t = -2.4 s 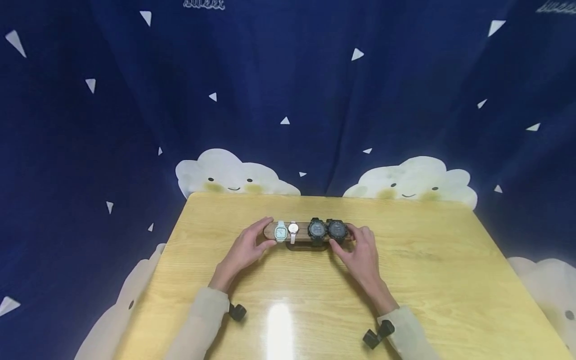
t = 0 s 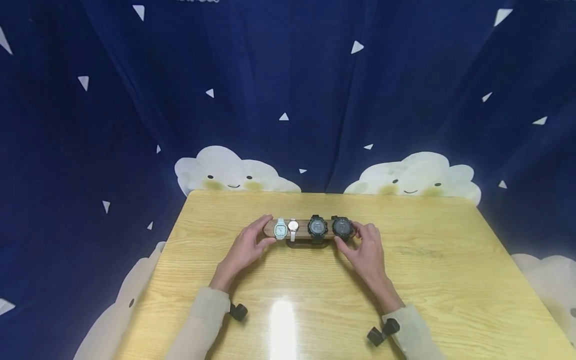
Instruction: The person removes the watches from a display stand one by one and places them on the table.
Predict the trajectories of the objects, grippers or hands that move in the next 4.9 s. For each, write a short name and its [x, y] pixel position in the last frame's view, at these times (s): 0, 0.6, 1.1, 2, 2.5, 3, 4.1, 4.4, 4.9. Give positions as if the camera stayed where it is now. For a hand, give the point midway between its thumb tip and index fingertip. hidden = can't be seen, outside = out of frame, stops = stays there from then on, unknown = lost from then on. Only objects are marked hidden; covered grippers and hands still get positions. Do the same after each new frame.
black digital watch: [342, 227] [344, 227] [345, 227] [347, 227] [348, 227] [350, 226] [352, 227] [355, 227] [358, 227]
right hand: [346, 232] [348, 232] [349, 232] [351, 231] [352, 231] [354, 232] [356, 231] [359, 232] [362, 231]

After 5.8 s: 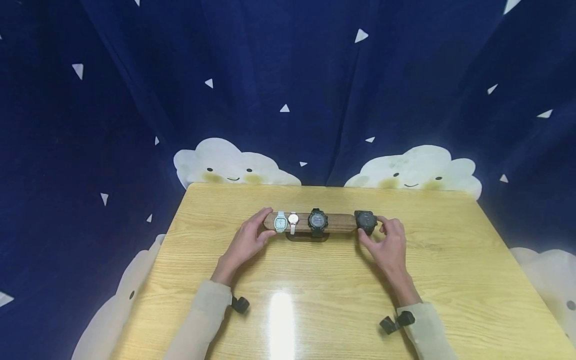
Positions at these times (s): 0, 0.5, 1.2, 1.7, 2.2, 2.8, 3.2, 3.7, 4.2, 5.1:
black digital watch: [366, 221] [369, 223] [372, 224] [377, 225] [381, 225] [385, 224] [389, 224] [395, 224] [401, 225] [407, 225]
right hand: [370, 225] [372, 227] [376, 227] [380, 228] [385, 228] [389, 228] [393, 228] [398, 228] [406, 229] [412, 229]

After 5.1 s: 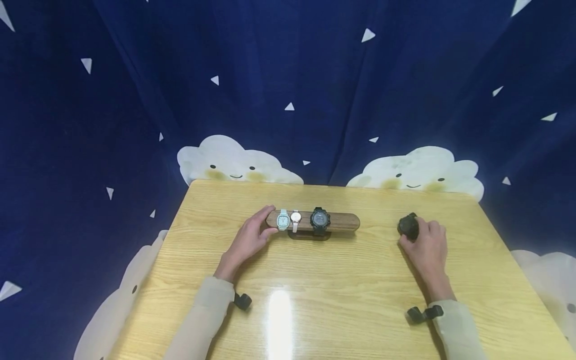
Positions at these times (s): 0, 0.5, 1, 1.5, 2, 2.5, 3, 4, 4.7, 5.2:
right hand: [413, 229] [412, 230] [412, 230] [403, 232] [385, 234] [371, 232] [359, 229] [345, 228] [332, 227] [326, 226]

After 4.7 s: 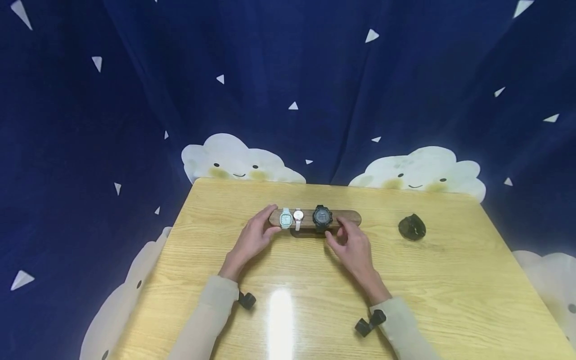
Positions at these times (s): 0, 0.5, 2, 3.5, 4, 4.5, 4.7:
black digital watch with gray face: [322, 217] [322, 217] [322, 217] [329, 217] [332, 217] [335, 216] [337, 216]

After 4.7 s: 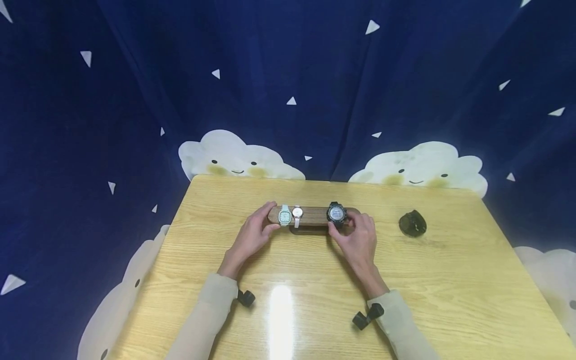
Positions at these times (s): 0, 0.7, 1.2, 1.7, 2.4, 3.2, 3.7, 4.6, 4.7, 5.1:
black digital watch with gray face: [337, 213] [342, 214] [344, 214] [347, 214] [351, 214] [360, 215] [361, 214] [367, 214] stops
right hand: [340, 219] [345, 219] [348, 219] [351, 220] [356, 220] [363, 220] [366, 219] [371, 219] stops

